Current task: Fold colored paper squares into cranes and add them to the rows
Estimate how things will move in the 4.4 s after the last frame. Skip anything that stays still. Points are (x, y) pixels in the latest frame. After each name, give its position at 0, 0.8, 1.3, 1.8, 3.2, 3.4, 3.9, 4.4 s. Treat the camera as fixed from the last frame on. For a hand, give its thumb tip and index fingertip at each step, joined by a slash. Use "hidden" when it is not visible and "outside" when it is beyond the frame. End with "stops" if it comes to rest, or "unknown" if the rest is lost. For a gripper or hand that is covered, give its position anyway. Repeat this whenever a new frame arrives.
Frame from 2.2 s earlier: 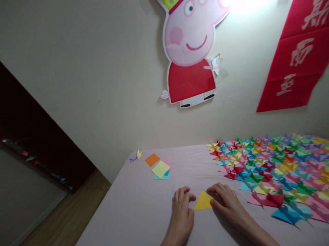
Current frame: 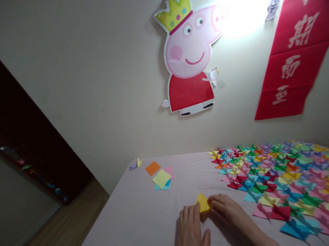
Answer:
left hand: (205, 232)/(200, 204) (204, 224)/(201, 204) (204, 225)/(205, 204) (208, 225)/(207, 207) (213, 237)/(206, 205) (213, 237)/(206, 207) (206, 208)/(203, 204) (193, 216)/(201, 204)
right hand: (211, 207)/(210, 214) (210, 199)/(209, 203) (209, 197)/(209, 203) (208, 197)/(206, 199) (217, 208)/(208, 198) (223, 208)/(212, 196) (214, 206)/(210, 200) (214, 206)/(211, 200)

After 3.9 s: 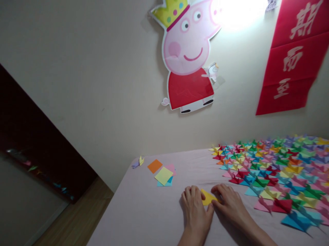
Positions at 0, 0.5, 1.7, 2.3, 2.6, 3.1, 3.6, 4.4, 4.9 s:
yellow origami paper: (208, 198) (207, 199) (203, 201) (208, 205) stops
left hand: (208, 202)/(205, 199) (195, 210)/(202, 199) (196, 214)/(202, 198) (205, 215)/(208, 215) (201, 214)/(203, 201) (218, 241)/(211, 212) (222, 244)/(211, 211) (226, 245)/(211, 211) (225, 244)/(212, 213)
right hand: (216, 200)/(212, 195) (216, 200)/(212, 195) (213, 204)/(207, 201) (213, 211)/(214, 214) (212, 201)/(216, 208) (211, 199)/(213, 204) (211, 197)/(213, 202) (212, 203)/(209, 197) (219, 207)/(210, 196)

